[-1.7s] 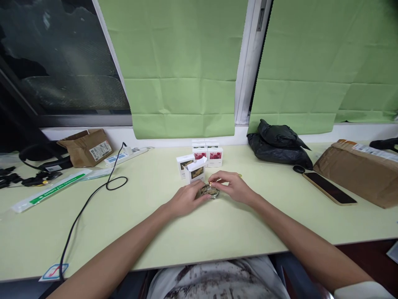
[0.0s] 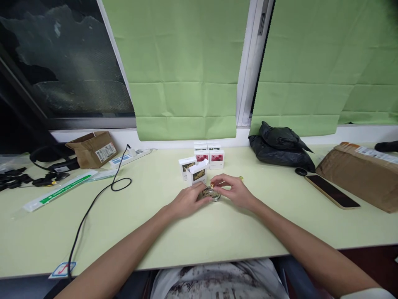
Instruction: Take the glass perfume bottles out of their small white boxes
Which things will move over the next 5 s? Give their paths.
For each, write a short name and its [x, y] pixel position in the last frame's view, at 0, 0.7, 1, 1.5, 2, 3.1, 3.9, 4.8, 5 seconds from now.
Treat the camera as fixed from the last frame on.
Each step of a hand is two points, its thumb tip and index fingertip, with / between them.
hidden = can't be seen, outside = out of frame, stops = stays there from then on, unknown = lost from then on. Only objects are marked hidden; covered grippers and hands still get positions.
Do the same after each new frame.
right hand: [215, 189]/[211, 183] [215, 189]/[211, 183] [215, 189]/[211, 183] [215, 189]/[211, 183] [215, 189]/[211, 183] [218, 186]/[215, 177] [235, 181]/[240, 179] stops

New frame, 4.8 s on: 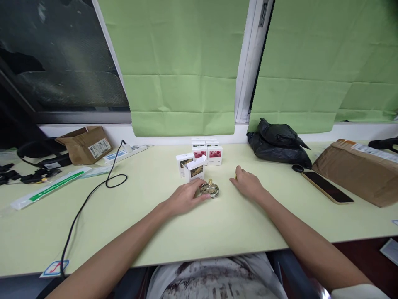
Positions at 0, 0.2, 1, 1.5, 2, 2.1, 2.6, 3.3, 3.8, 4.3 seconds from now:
gold perfume cap: [237, 177] [236, 177] [236, 177] [236, 177] [236, 177] [235, 177] [235, 177] [212, 178] [210, 180] [210, 182]
right hand: [233, 178]/[237, 175] [232, 178]/[237, 176] [232, 178]/[236, 176] [232, 178]/[236, 176] [232, 178]/[236, 176] [232, 178]/[236, 176] [233, 178]/[236, 176] [215, 182]/[213, 174] [214, 185]/[209, 179] [215, 184]/[209, 180]

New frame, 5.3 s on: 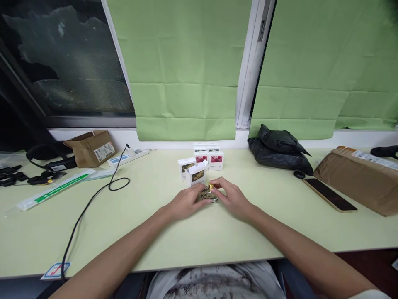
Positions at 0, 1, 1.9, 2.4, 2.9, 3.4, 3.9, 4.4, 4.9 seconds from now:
round glass perfume bottle: [209, 195] [209, 196] [211, 196] [210, 196] [214, 197] [214, 196] [215, 193] [214, 193] [217, 190]
gold perfume cap: [211, 186] [211, 186] [211, 187] [212, 184] [214, 181] [214, 180] [216, 178] [216, 178] [219, 175]
left hand: [211, 200]/[208, 195] [197, 179]/[186, 162] [198, 180]/[192, 167] [193, 176]/[193, 169] stops
right hand: [214, 191]/[210, 186] [210, 198]/[214, 194] [217, 187]/[215, 183] [212, 193]/[213, 192] [215, 187]/[216, 191] [215, 188]/[214, 189] [216, 185]/[215, 187] [216, 185]/[216, 187] [218, 182]/[219, 185]

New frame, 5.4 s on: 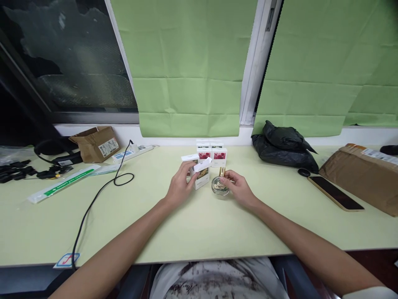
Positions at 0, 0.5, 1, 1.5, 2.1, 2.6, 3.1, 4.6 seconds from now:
round glass perfume bottle: [220, 186] [230, 173] [220, 177] [219, 178] [214, 180] stops
gold perfume cap: [222, 172] [240, 162] [234, 170] [229, 172] [223, 175] stops
small white perfume box with brown picture: [201, 174] [208, 172] [213, 182] stops
left hand: [195, 174]/[197, 166] [198, 180]/[205, 176] [202, 188]/[212, 184] [204, 188]/[210, 182] [206, 189]/[207, 176] stops
right hand: [221, 178]/[221, 180] [236, 170]/[234, 166] [229, 178]/[228, 171] [225, 179]/[223, 172] [222, 182]/[218, 174] stops

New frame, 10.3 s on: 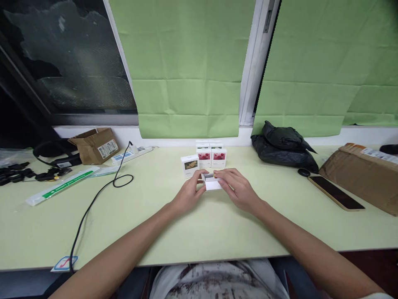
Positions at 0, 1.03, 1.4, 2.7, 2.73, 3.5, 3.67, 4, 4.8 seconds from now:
small white perfume box with brown picture: [213, 182] [213, 181] [212, 181] [213, 182] [212, 182] [213, 183] [214, 184] [213, 184] [215, 192]
left hand: [207, 185]/[209, 175] [206, 186]/[208, 175] [208, 184]/[208, 173] [207, 182]/[207, 175] [207, 182]/[207, 175] [208, 184]/[207, 177] [209, 186]/[209, 180] [214, 190]/[214, 175] [220, 198]/[222, 180]
right hand: [222, 183]/[213, 178] [223, 183]/[216, 177] [220, 182]/[214, 175] [220, 184]/[217, 174] [220, 183]/[219, 172] [226, 179]/[220, 172] [226, 177]/[218, 174] [228, 175]/[220, 174] [225, 179]/[220, 180]

